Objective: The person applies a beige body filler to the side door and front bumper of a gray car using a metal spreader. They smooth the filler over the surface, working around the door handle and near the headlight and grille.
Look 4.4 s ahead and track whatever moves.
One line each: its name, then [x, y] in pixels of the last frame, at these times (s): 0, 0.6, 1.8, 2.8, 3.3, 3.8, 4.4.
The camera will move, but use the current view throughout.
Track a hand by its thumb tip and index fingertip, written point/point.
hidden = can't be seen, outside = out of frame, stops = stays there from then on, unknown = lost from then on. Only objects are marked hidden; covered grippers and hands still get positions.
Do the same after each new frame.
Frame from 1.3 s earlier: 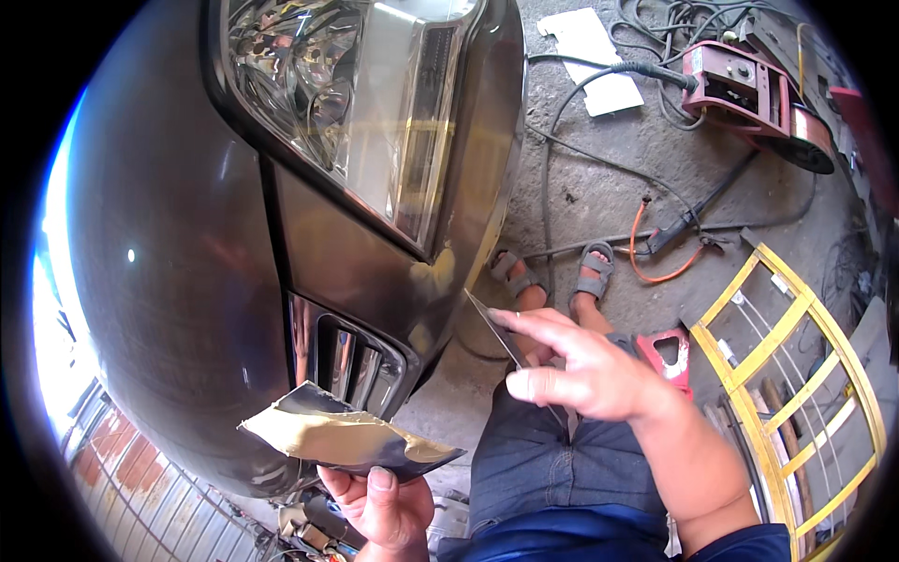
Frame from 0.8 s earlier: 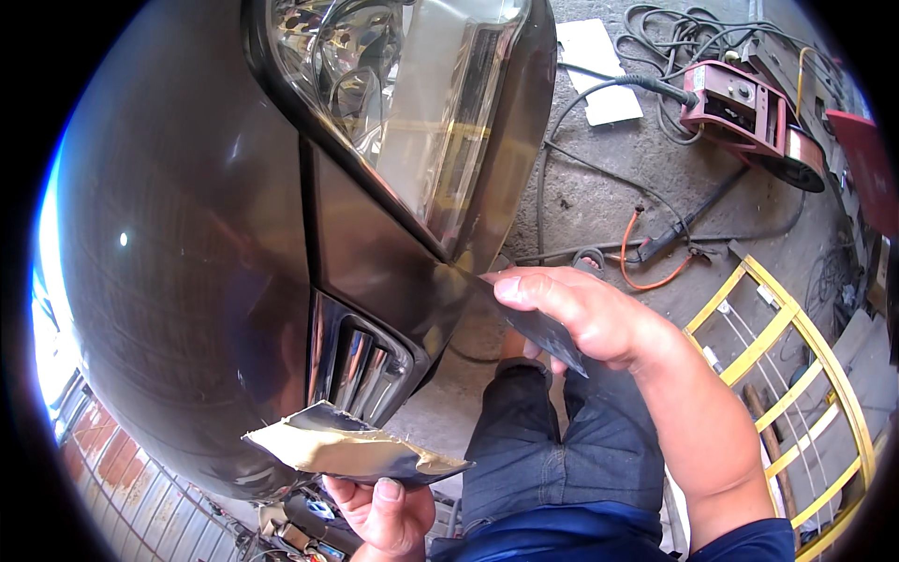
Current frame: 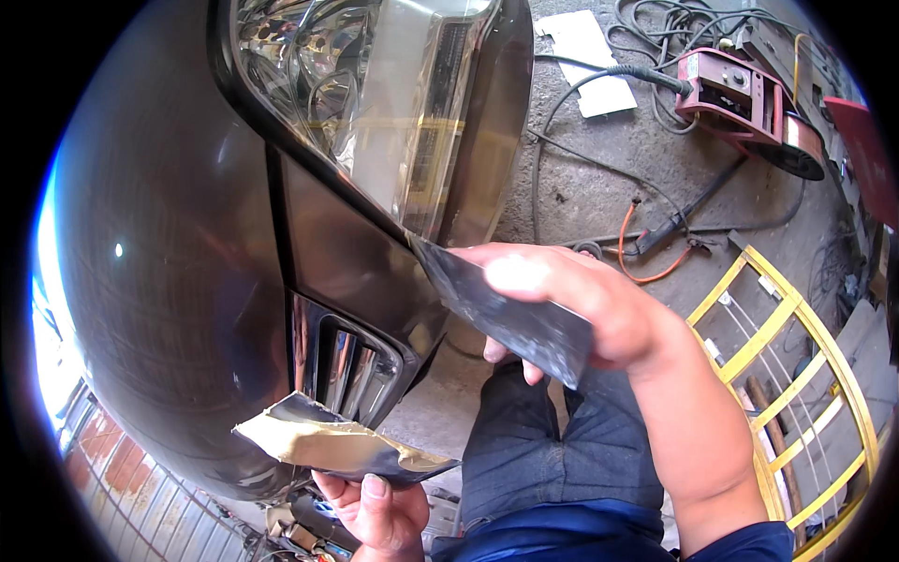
metal plate with beige filler: [341, 443] [368, 459] [384, 461] [392, 454] [367, 452] [353, 473] [335, 459]
dark metal spreader: [503, 311] [515, 330] [505, 252] [522, 278] [493, 390] [446, 349] [425, 387]
left hand: [378, 485]/[317, 439] [405, 493]/[346, 462] [416, 497]/[362, 463] [424, 492]/[374, 458] [400, 490]/[347, 459] [384, 508]/[329, 477] [362, 494]/[311, 456]
right hand: [498, 280]/[454, 279] [551, 379]/[516, 342] [521, 288]/[492, 263] [526, 330]/[494, 296] [514, 435]/[490, 376] [452, 324]/[447, 292] [435, 434]/[422, 341]

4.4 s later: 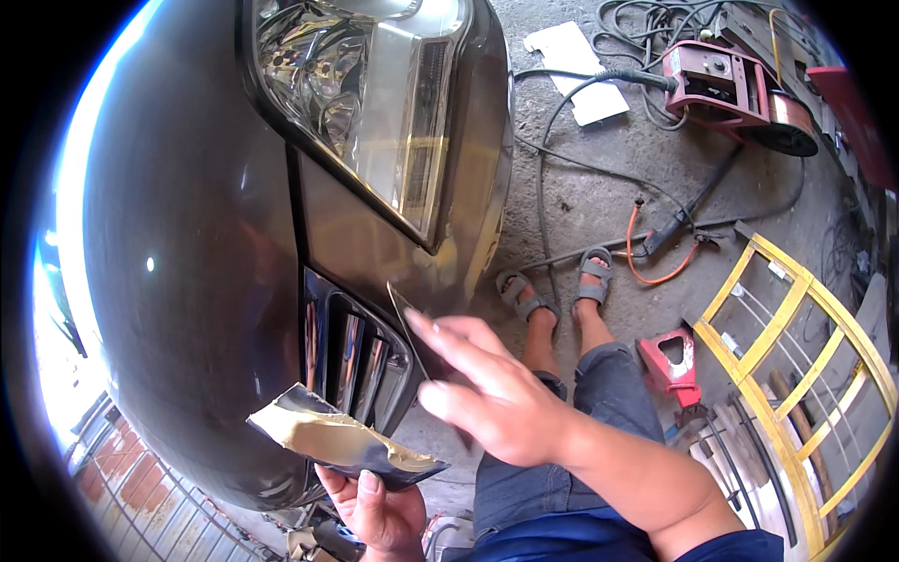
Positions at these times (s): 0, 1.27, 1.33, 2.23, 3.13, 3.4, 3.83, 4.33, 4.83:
metal plate with beige filler: [343, 440] [361, 421] [361, 420] [363, 404] [421, 356] [497, 379] [727, 521] hidden hidden
dark metal spreader: [426, 357] [524, 212] [521, 209] [539, 218] [553, 356] [659, 354] [732, 494] outside hidden
left hand: [368, 476]/[319, 436] [389, 470]/[338, 425] [391, 470]/[340, 424] [385, 454]/[341, 408] [443, 418]/[389, 358] [502, 438]/[468, 365] outside/[722, 491] unknown
right hand: [434, 401]/[423, 317] [530, 256]/[513, 213] [527, 255]/[509, 213] [540, 259]/[533, 220] [563, 392]/[549, 364] [674, 373]/[645, 345] [743, 490]/[718, 465] outside unknown

